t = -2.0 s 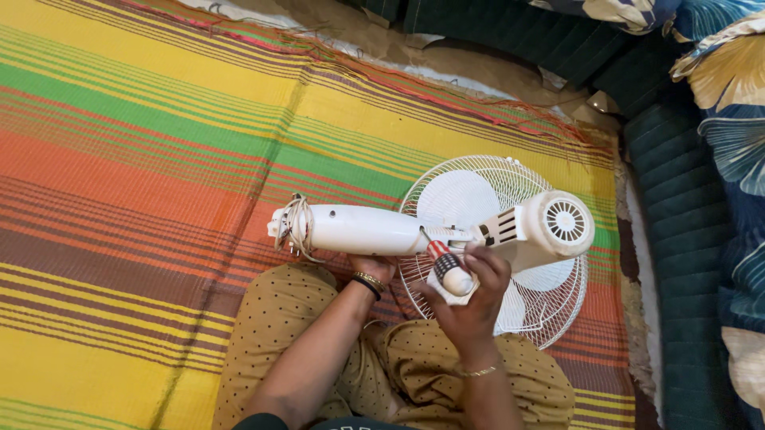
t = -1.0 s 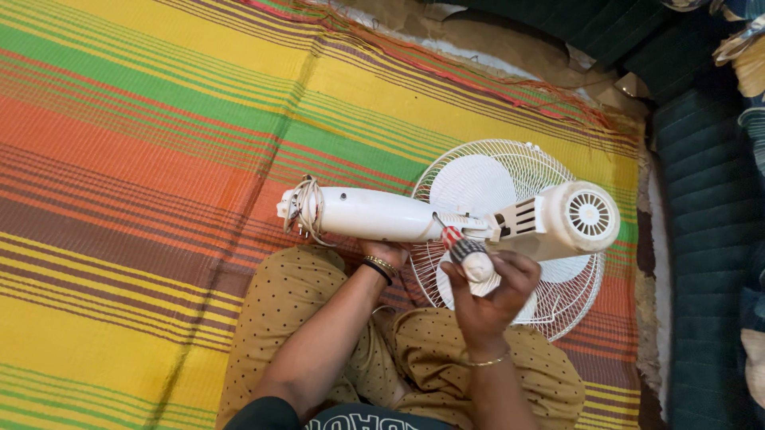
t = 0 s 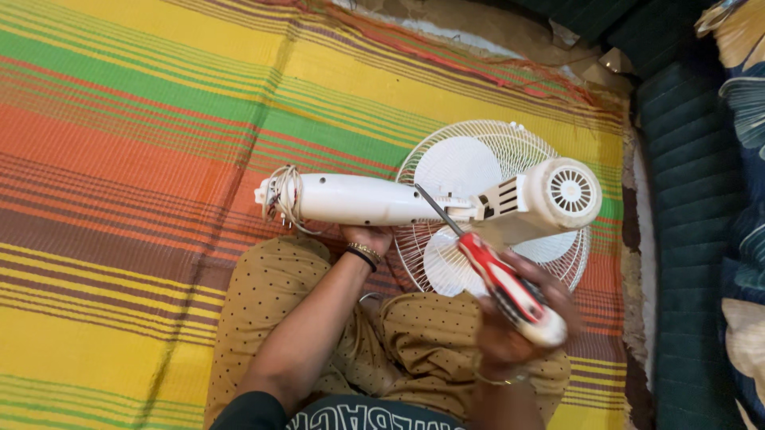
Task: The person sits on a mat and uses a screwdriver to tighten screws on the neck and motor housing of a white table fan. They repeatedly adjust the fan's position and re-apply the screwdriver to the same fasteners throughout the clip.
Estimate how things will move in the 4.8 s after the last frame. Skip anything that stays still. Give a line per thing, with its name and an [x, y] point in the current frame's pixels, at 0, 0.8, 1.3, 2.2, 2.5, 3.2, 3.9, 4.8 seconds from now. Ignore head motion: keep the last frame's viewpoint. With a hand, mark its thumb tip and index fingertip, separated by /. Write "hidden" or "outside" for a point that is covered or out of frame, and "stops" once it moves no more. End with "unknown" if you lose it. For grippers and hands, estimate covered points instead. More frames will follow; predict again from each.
red and white screwdriver: [485, 262] [462, 255] [452, 252] [424, 260] [420, 264] [419, 263] [415, 262] [421, 270]
right hand: [457, 279]/[506, 259] [456, 279]/[503, 258] [444, 273]/[484, 252] [403, 300]/[429, 281] [380, 294]/[430, 270] [376, 295]/[423, 274] [376, 296]/[417, 271] [398, 315]/[414, 276]

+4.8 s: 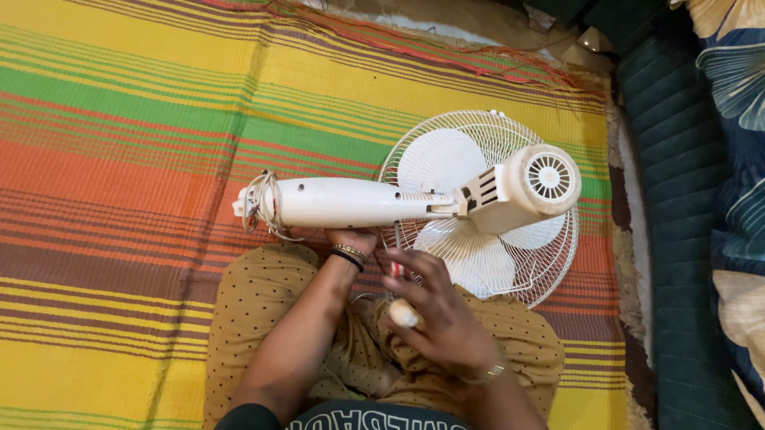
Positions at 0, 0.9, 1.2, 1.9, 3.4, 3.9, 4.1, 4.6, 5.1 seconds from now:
white table fan: [438, 205] [440, 204] [440, 204] [440, 204] [458, 212] [453, 204] stops
red and white screwdriver: [398, 272] [487, 340] [560, 295] [541, 277] [621, 255] [589, 253] [573, 249] [583, 249] [535, 243]
left hand: [333, 197]/[349, 197] [331, 204]/[350, 201] [361, 218]/[378, 224] [454, 292]/[448, 299] [436, 238]/[455, 184] [431, 226]/[444, 186] [429, 224]/[439, 184] [431, 219]/[438, 182] [436, 217]/[435, 156]
right hand: [379, 320]/[389, 280] [529, 368]/[543, 344] [658, 286]/[645, 283] [631, 264]/[620, 262] [624, 244]/[617, 247] [589, 248]/[576, 246] [605, 256]/[571, 226] [610, 248]/[598, 218] [537, 226]/[550, 209]

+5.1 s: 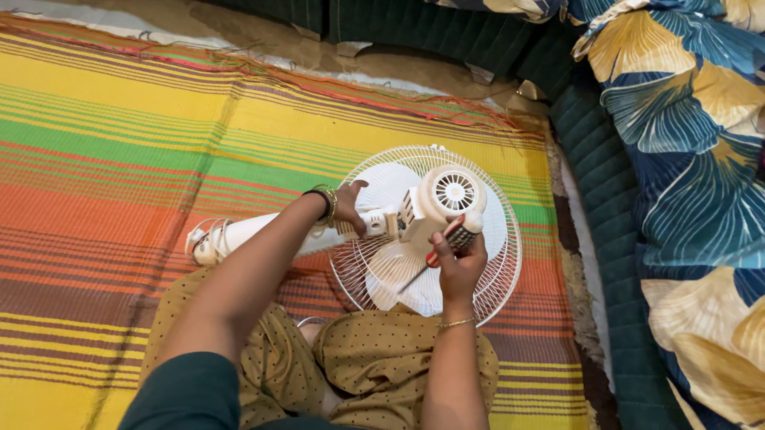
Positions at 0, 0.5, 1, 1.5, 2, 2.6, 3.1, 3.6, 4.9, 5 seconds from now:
red and white screwdriver: [439, 252] [454, 251] [447, 250] [450, 251] [440, 246] [433, 249] [436, 249] [437, 248] [421, 252] [421, 249]
left hand: [362, 237]/[366, 183] [322, 257]/[322, 210] [320, 255]/[331, 202] [326, 282]/[334, 216] [378, 264]/[373, 215] [380, 249]/[375, 221] [387, 228]/[376, 225] [388, 194]/[375, 219] [384, 188]/[375, 220] [383, 187]/[375, 218]
right hand: [437, 235]/[452, 221] [471, 235]/[481, 228] [452, 242]/[481, 232] [452, 246]/[486, 239] [443, 244]/[474, 239] [433, 249]/[469, 246] [437, 250]/[473, 247] [439, 247]/[475, 244] [457, 287]/[446, 256] [452, 280]/[449, 253]

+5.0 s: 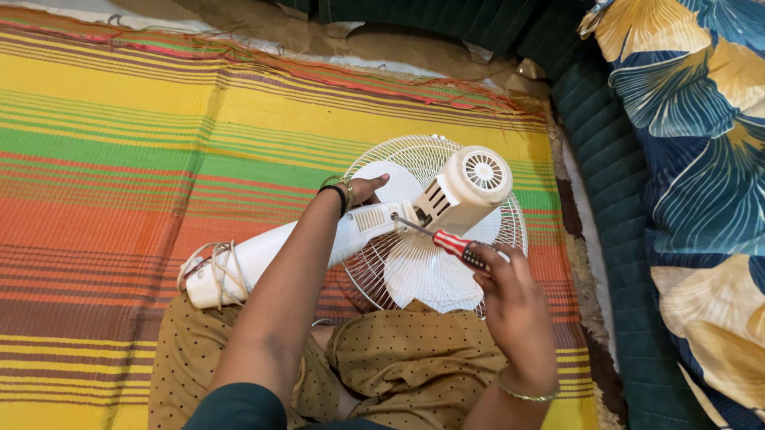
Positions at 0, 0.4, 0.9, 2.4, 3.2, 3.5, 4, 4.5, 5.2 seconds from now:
red and white screwdriver: [451, 244] [453, 239] [455, 245] [446, 240] [459, 230] [453, 243] [453, 228] [450, 235] [449, 236]
right hand: [484, 275]/[482, 247] [467, 251]/[479, 239] [514, 257]/[512, 245] [502, 255]/[490, 250] [541, 224]/[533, 219] [520, 259]/[504, 266] [539, 220]/[519, 221] [475, 242]/[501, 239] [467, 257]/[475, 231]

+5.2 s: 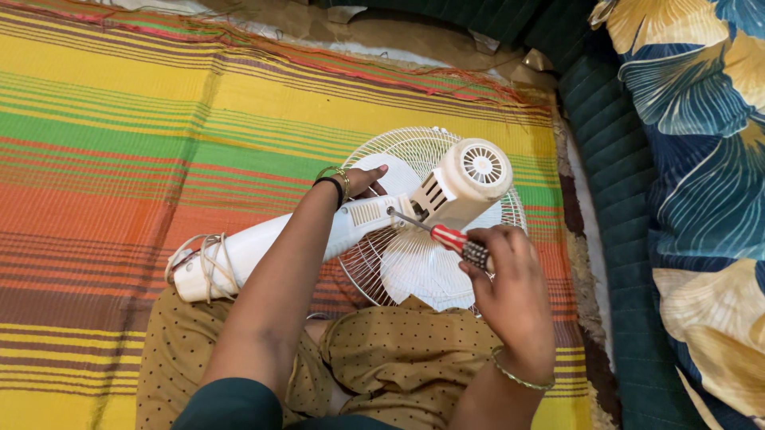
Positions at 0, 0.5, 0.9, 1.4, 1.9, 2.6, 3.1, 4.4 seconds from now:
right hand: [464, 259]/[472, 233] [475, 231]/[507, 239] [455, 262]/[461, 245] [462, 258]/[465, 223] [454, 217]/[493, 188] [446, 258]/[450, 231] [481, 251]/[479, 240] [475, 239]/[479, 222]

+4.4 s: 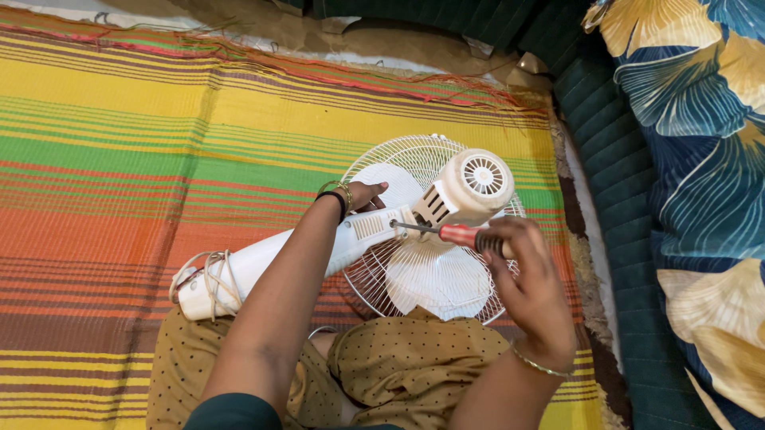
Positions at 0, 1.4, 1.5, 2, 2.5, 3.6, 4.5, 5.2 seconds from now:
red and white screwdriver: [457, 234] [455, 236] [456, 241] [452, 238] [461, 235] [456, 228] [456, 217] [452, 236]
right hand: [484, 247]/[488, 230] [507, 223]/[523, 214] [509, 231]/[523, 231] [479, 250]/[486, 216] [510, 230]/[522, 214] [526, 217]/[527, 194] [481, 210]/[511, 200] [485, 249]/[484, 234]

